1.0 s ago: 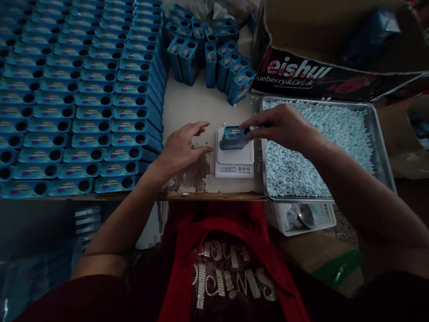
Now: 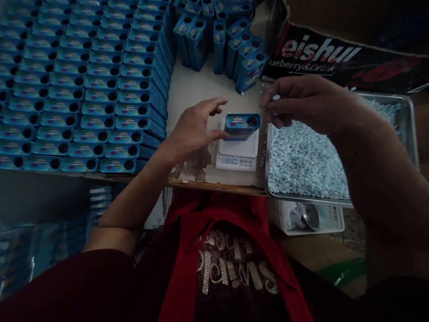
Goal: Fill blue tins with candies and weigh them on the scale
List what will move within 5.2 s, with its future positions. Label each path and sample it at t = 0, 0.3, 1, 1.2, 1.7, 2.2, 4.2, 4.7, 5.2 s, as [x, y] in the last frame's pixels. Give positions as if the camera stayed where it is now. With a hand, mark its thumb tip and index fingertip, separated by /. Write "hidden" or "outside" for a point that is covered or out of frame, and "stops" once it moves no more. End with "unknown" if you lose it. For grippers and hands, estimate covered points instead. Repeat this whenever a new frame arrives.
blue candy tin: [242, 126] [242, 126] [242, 126] [242, 126] [242, 126] [242, 126] outside outside outside
handful of pale blue candies: [276, 98] [298, 103] hidden hidden hidden hidden hidden hidden hidden
left hand: [233, 134]/[229, 102] [239, 138]/[235, 107] [230, 139]/[226, 107] [227, 140]/[222, 105] [232, 143]/[224, 108] [222, 144]/[221, 111] outside outside [207, 48]/[198, 28]
right hand: [257, 112]/[264, 109] [280, 113]/[286, 108] [258, 123]/[250, 119] [272, 114]/[277, 111] [264, 123]/[266, 118] [252, 122]/[252, 120] unknown

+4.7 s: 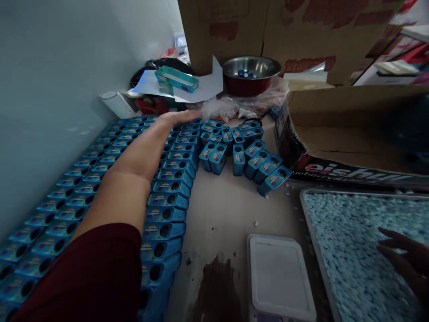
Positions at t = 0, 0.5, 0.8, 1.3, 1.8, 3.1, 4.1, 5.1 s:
blue candy tin: [218, 158] [218, 158] [219, 164] [316, 302] outside [385, 286] [389, 283] [287, 277]
left hand: [220, 118]/[210, 115] [226, 162]/[218, 149] [236, 161]/[224, 156] [297, 292]/[304, 282] outside/[250, 318] [382, 302]/[393, 280] [395, 300]/[403, 281] [265, 275]/[250, 243]

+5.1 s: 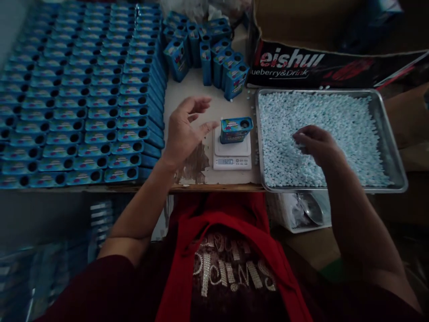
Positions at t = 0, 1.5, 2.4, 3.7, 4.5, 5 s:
handful of pale blue candies: [300, 141] [254, 117] [256, 113] hidden hidden hidden
left hand: [220, 123]/[210, 103] [223, 137]/[212, 111] [223, 138]/[213, 111] [245, 121]/[239, 119] [217, 101]/[209, 99] [207, 112]/[197, 109]
right hand: [290, 138]/[298, 135] [247, 124]/[239, 122] [244, 120]/[245, 121] [239, 117]/[242, 117] [269, 112]/[271, 110] [246, 116]/[246, 118]

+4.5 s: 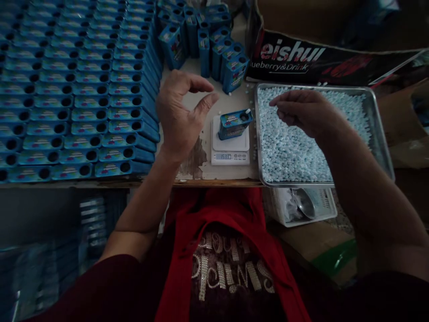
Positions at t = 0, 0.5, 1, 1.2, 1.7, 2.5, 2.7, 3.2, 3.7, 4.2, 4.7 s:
blue candy tin: [235, 124] [232, 125] [243, 100] outside [155, 113] [155, 163] stops
blue candy tin: [172, 46] [172, 46] [172, 46] [172, 46] [172, 46] [172, 46] [172, 46] [227, 127] [231, 128] stops
left hand: [218, 90]/[209, 89] [206, 103]/[196, 99] [239, 108]/[242, 98] outside [157, 122]/[161, 106] [151, 176]/[166, 151] [115, 161]/[121, 135] [140, 151]/[153, 140] [221, 115]/[226, 101] [223, 120]/[237, 101] [215, 109]/[220, 111]
right hand: [270, 106]/[271, 104] [245, 109]/[245, 112] [272, 116]/[273, 119] [272, 114]/[269, 114] [225, 92]/[221, 93] [187, 40]/[181, 47] [164, 34]/[171, 40] [234, 131]/[239, 130] [244, 93]/[241, 93] [246, 105]/[242, 101] [241, 107]/[238, 112]

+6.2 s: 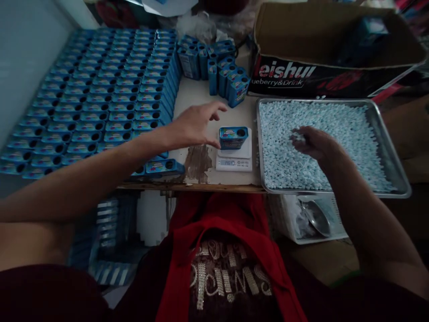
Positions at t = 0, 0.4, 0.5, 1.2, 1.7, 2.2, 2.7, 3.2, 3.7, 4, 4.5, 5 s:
blue candy tin: [233, 137] [238, 135] [240, 133] [239, 134] [239, 134] [239, 134] [239, 134] [175, 156] [178, 165] [181, 168] [168, 167] [168, 167]
blue candy tin: [238, 90] [238, 90] [238, 90] [238, 90] [238, 90] [238, 90] [238, 90] [239, 89] [237, 133] stops
handful of pale blue candies: [298, 137] [286, 126] [270, 119] hidden hidden hidden hidden hidden hidden hidden hidden hidden
left hand: [221, 147]/[224, 114] [238, 141]/[238, 129] [236, 144]/[240, 124] [207, 124]/[203, 107] [230, 126]/[225, 110] [229, 137]/[231, 114] [232, 136]/[237, 128] [169, 154]/[179, 146] [171, 176]/[186, 153] [168, 177]/[185, 157] [171, 180]/[184, 149] [200, 148]/[208, 137]
right hand: [291, 131]/[294, 134] [271, 129]/[278, 129] [254, 128]/[258, 128] [255, 121]/[259, 119] [282, 138]/[283, 133] [253, 123]/[254, 118] [273, 123]/[271, 116] [242, 89]/[246, 90] [245, 130]/[248, 135] [250, 128]/[255, 126] [274, 144]/[277, 128] [276, 147]/[278, 147]

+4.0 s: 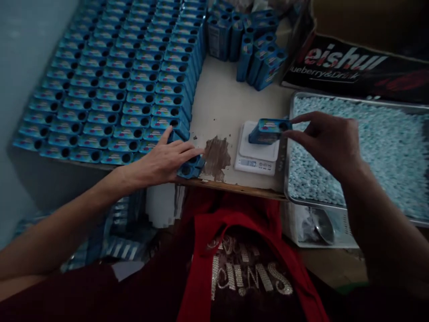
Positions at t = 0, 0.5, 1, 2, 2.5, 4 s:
blue candy tin: [194, 161] [183, 157] stops
left hand: [183, 171]/[203, 152] [187, 176]/[207, 146] [224, 146]/[232, 133] [231, 137]/[231, 117] [232, 139]/[231, 117] [237, 137]/[240, 113]
right hand: [285, 129]/[289, 126] [302, 148]/[307, 129] [303, 151]/[304, 151] [314, 74]/[294, 104] [359, 46]/[321, 99] [281, 131]/[279, 125]

